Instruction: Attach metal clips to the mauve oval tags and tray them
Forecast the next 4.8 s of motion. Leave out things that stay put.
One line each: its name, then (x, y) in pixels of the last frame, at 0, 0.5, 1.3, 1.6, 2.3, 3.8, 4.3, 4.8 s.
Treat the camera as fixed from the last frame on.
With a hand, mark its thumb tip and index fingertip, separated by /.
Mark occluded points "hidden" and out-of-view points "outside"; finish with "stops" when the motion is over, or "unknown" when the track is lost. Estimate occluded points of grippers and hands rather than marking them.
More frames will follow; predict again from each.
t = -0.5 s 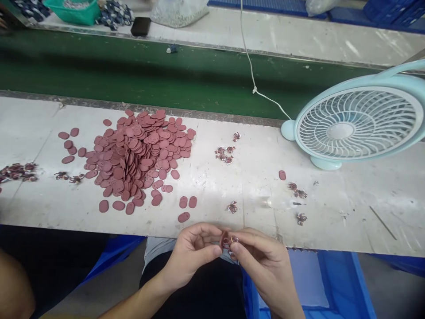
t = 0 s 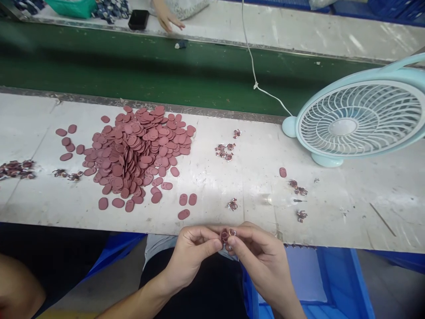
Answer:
translucent glue bottle: (280, 199) (280, 199) (280, 199) (280, 199) (280, 199) (284, 258) (287, 261) (291, 264)
mauve oval tag: (224, 236) (239, 238) (290, 255) (288, 256) (287, 252) hidden hidden hidden
metal clip: (231, 234) (249, 235) (293, 256) (291, 256) (290, 252) hidden hidden hidden
mauve oval tag: (183, 199) (183, 199) (173, 200) (180, 204) (179, 204) (235, 239) stops
left hand: (223, 242)/(222, 246) (218, 238)/(220, 229) (183, 203)/(182, 198) (181, 205)/(180, 201) (175, 207)/(176, 195) (232, 244)/(237, 229) stops
right hand: (230, 240)/(225, 230) (254, 241)/(250, 233) (291, 253)/(292, 255) (286, 254)/(288, 253) (287, 249)/(289, 250) (270, 252)/(280, 240) unknown

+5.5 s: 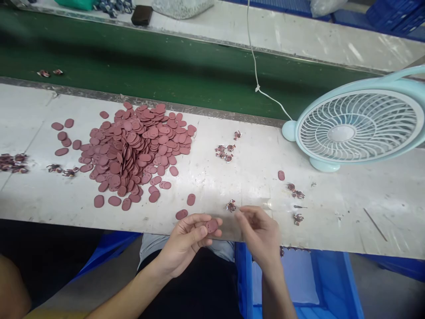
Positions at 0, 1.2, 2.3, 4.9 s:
mauve oval tag: (212, 226) (224, 238) (290, 264) hidden
metal clip: (231, 206) (232, 237) (294, 269) hidden
left hand: (208, 226)/(211, 219) (222, 245)/(220, 243) (183, 219)/(183, 209) unknown
right hand: (241, 214)/(242, 210) (229, 243)/(226, 238) (296, 269)/(297, 267) (159, 100)/(159, 95)

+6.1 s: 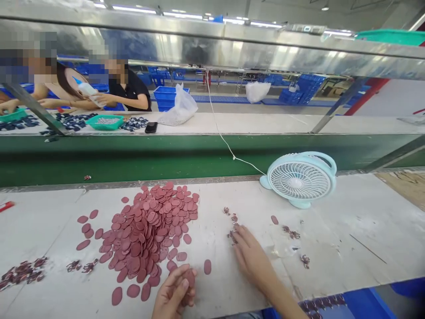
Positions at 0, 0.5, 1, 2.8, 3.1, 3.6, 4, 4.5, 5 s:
translucent glue bottle: (279, 251) (279, 251) (290, 270) hidden (284, 254) (287, 250) stops
mauve oval tag: (189, 277) (214, 281) (239, 286) (241, 287) (236, 286) (229, 283) (237, 286) (243, 295) (245, 295)
metal clip: hidden (251, 259) (251, 259) (251, 259) (251, 259) (250, 259) (264, 285) (249, 291) (251, 293)
left hand: (191, 277)/(189, 267) (214, 280)/(210, 271) (236, 288)/(236, 275) (240, 294)/(238, 279) (234, 292)/(234, 278) (227, 285)/(228, 273) (235, 293)/(235, 280) (245, 307)/(240, 293) (244, 304)/(244, 302)
right hand: (237, 244)/(231, 232) (299, 258)/(282, 258) (294, 269)/(274, 263) unknown

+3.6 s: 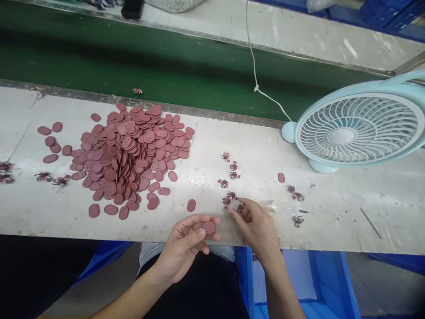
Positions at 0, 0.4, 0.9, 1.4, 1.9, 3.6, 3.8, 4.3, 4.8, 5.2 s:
translucent glue bottle: (284, 209) (284, 209) (284, 209) (284, 209) (284, 209) (284, 209) (284, 209) (284, 209) (284, 209) (291, 226)
mauve oval tag: (209, 228) (217, 233) (222, 243) (224, 243) (226, 243) (294, 265) (290, 257) (287, 255) hidden hidden
metal clip: (240, 207) (249, 236) (231, 239) (232, 240) (233, 240) (291, 261) (288, 254) (286, 254) hidden hidden
mauve oval tag: (191, 205) (191, 205) (191, 205) (191, 205) (191, 205) (191, 213) (191, 211) (189, 210) (203, 224) (228, 239)
left hand: (206, 229)/(210, 218) (213, 238)/(216, 226) (221, 253)/(219, 240) (221, 249)/(221, 249) (222, 249)/(223, 249) (196, 215)/(197, 211) (192, 213)/(195, 201) (192, 211)/(193, 199) (202, 225)/(206, 216) (224, 243)/(230, 229)
right hand: (234, 211)/(238, 203) (246, 238)/(247, 224) (230, 248)/(228, 239) (229, 249)/(230, 242) (229, 250)/(231, 243) (288, 260)/(290, 260) (287, 254)/(290, 253) (287, 251)/(290, 251) (326, 251)/(297, 242) (310, 217)/(286, 212)

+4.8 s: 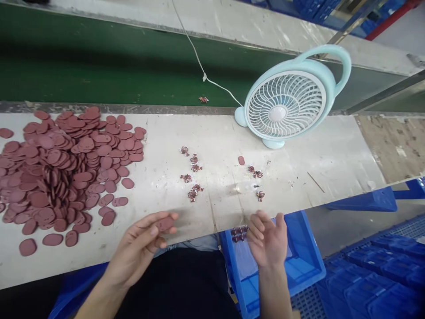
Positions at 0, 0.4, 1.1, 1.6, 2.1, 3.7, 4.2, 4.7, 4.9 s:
translucent glue bottle: (244, 188) (245, 202) (235, 242) (235, 245) (237, 242) (235, 187) stops
mauve oval tag: (165, 223) (185, 232) (184, 237) (181, 236) (180, 236) hidden hidden (155, 215) (151, 219)
metal clip: (204, 100) (204, 100) (204, 100) (204, 100) (204, 100) hidden hidden hidden (196, 173)
left hand: (160, 225)/(166, 214) (182, 236)/(188, 221) (185, 243)/(190, 225) stops
right hand: (279, 215)/(259, 214) (255, 190)/(235, 191) (214, 241)/(220, 223) (218, 245)/(219, 225) (221, 242)/(219, 223) unknown

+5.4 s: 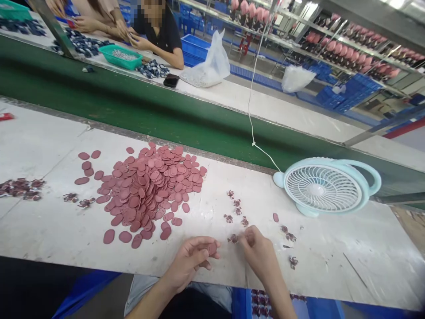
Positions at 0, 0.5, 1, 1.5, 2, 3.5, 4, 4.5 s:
mauve oval tag: (211, 249) (226, 266) (234, 269) (231, 266) (224, 268) outside outside hidden
metal clip: (240, 237) (233, 267) (237, 267) (236, 264) (228, 262) outside (279, 317) hidden
mauve oval tag: hidden hidden hidden hidden hidden (214, 205) (214, 206) (216, 232)
left hand: (209, 250)/(213, 241) (223, 271)/(224, 259) (229, 277)/(228, 278) (227, 273)/(230, 276) (154, 255)/(156, 234) (215, 209)/(214, 204) (218, 208)/(215, 202) (218, 234)/(217, 222)
right hand: (241, 234)/(244, 239) (236, 272)/(229, 262) (240, 273)/(231, 262) (237, 269)/(231, 262) (230, 266)/(224, 261) outside (278, 315)/(280, 313) (315, 315)/(307, 314)

